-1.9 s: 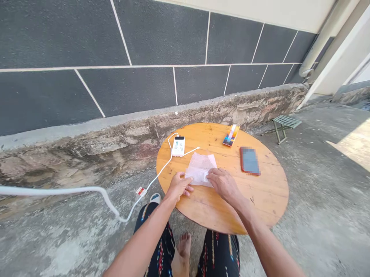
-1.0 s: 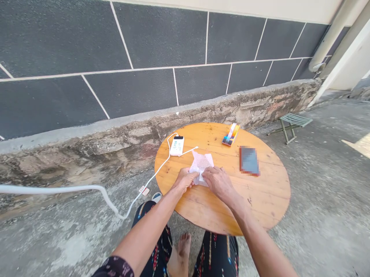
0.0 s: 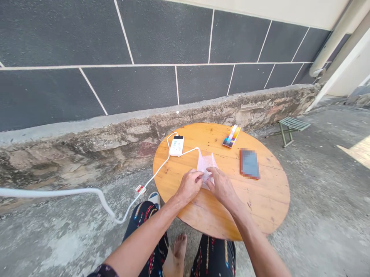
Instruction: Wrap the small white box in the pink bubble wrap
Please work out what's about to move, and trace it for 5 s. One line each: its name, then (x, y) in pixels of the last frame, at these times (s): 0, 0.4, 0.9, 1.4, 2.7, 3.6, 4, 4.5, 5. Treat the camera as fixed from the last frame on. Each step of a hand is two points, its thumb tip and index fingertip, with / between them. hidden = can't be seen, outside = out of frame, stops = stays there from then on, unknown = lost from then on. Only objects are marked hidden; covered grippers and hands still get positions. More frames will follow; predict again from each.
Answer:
pink bubble wrap sheet: (206, 168) (208, 172) (211, 173) (211, 173) (213, 173) (209, 170) (204, 166) (201, 164) (200, 162)
left hand: (202, 180)/(206, 177) (203, 181)/(205, 184) (203, 182)/(206, 185) (203, 182)/(206, 186) (209, 183)/(209, 187) (203, 181)/(211, 179) (200, 181)/(210, 171) (200, 180)/(208, 164) (202, 178)/(204, 169)
right hand: (209, 181)/(206, 171) (219, 175)/(211, 169) (224, 183)/(225, 179) (222, 174)/(222, 172) (221, 184)/(226, 173) (217, 173)/(222, 167) (210, 171)/(216, 164) (211, 176)/(212, 166) (210, 180)/(207, 162)

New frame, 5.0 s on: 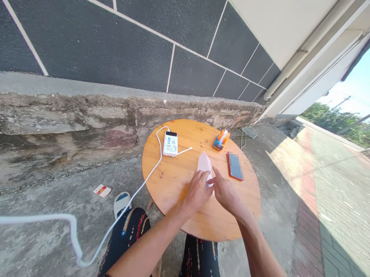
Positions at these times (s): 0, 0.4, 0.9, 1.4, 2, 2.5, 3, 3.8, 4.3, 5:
pink bubble wrap sheet: (205, 168) (204, 168) (207, 171) (210, 175) (213, 177) (210, 177) (213, 177) (214, 175) (213, 184) (212, 181)
left hand: (210, 185)/(212, 175) (208, 183)/(210, 183) (207, 186)/(210, 184) (210, 186)/(212, 183) (211, 187)/(213, 183) (211, 188)/(213, 188) (210, 186)/(213, 187) (210, 186)/(214, 182) (212, 189)/(211, 188) (209, 190)/(210, 183)
right hand: (217, 187)/(212, 167) (216, 179)/(208, 166) (223, 169)/(217, 166) (217, 165)/(206, 163) (220, 164)/(213, 164) (213, 163)/(207, 160) (221, 180)/(212, 178) (212, 191)/(209, 182) (215, 196)/(209, 191) (215, 185)/(210, 185)

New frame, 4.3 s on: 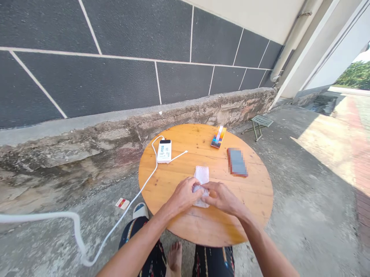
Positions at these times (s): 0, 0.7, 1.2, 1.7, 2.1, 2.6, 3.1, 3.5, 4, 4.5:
left hand: (201, 190)/(201, 189) (198, 191)/(202, 184) (201, 178)/(204, 184) (198, 179)/(201, 179) (196, 174)/(199, 176) (194, 187)/(197, 181) stops
right hand: (203, 197)/(198, 192) (203, 185)/(201, 186) (202, 196)/(199, 184) (201, 188)/(203, 188) (201, 180)/(202, 178) (209, 177)/(207, 181) (203, 177)/(199, 175) (198, 177)/(196, 180) (206, 169)/(204, 170) (199, 172)/(200, 173)

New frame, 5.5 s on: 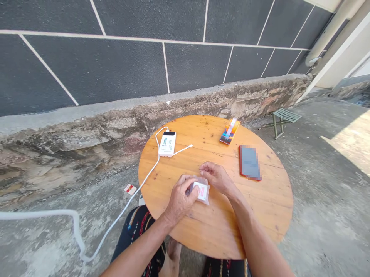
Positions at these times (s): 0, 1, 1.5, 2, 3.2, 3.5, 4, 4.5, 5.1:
left hand: (196, 187)/(200, 182) (192, 184)/(194, 174) (193, 187)/(198, 178) (190, 187)/(198, 182) (186, 190)/(191, 178) (179, 186)/(184, 175) (180, 187)/(186, 179) (185, 196)/(191, 179) (190, 200)/(196, 178)
right hand: (202, 172)/(199, 170) (210, 202)/(191, 190) (199, 198)/(201, 176) (204, 197)/(204, 180) (213, 221)/(215, 206) (206, 221)/(215, 206) (207, 222)/(212, 210) (204, 224)/(211, 206) (201, 223)/(206, 205)

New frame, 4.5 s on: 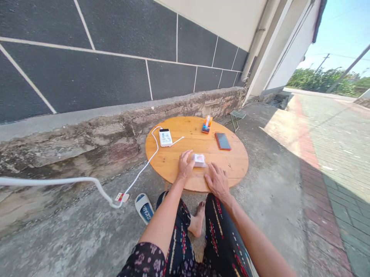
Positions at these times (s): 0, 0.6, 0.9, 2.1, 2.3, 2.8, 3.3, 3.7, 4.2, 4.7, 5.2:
pink bubble wrap sheet: (199, 161) (199, 161) (199, 161) (199, 158) (200, 154) (202, 152) (204, 151) (204, 154) (210, 153) (206, 154) (205, 152)
small white box with red logo: (199, 160) (199, 160) (199, 160) (198, 159) (200, 157) (202, 160) (203, 159) (204, 158) (206, 157) stops
left hand: (192, 162)/(193, 152) (195, 165)/(196, 150) (195, 165)/(196, 150) (198, 162)/(198, 153) (196, 163)/(196, 150) (200, 165)/(203, 156) (204, 166)/(205, 155) (201, 159)/(200, 153) (211, 156)/(213, 151) (196, 153)/(194, 156) (199, 161)/(203, 156)
right hand: (207, 175)/(208, 164) (205, 174)/(206, 164) (211, 161)/(207, 158) (204, 143)/(203, 146) (205, 139)/(203, 141) (204, 135)/(204, 137) (203, 131)/(203, 134) (204, 148)/(200, 144) (220, 154)/(217, 147) (225, 152)/(221, 146) (214, 157)/(210, 151)

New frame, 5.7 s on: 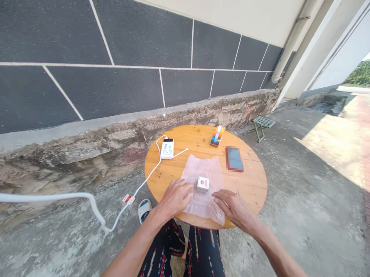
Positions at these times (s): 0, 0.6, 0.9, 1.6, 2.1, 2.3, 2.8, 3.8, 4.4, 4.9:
pink bubble wrap sheet: (203, 190) (200, 189) (200, 190) (204, 182) (201, 183) (201, 183) (201, 183) (204, 178) stops
small white box with red logo: (203, 185) (203, 185) (203, 185) (203, 185) (205, 177) (212, 177) (242, 183) stops
left hand: (190, 193)/(194, 193) (187, 168)/(188, 171) (186, 170)/(189, 170) (194, 186)/(194, 173) (204, 201)/(197, 174) (204, 202)/(196, 174) (204, 201)/(199, 176) (204, 182)/(204, 168) (206, 183)/(202, 168) (194, 189)/(194, 169)
right hand: (217, 198)/(210, 198) (221, 172)/(217, 172) (222, 172)/(218, 171) (220, 172)/(218, 166) (208, 182)/(206, 173) (215, 181)/(214, 172) (239, 183)/(236, 174) (211, 178)/(212, 168) (211, 187)/(211, 174) (211, 187)/(212, 173)

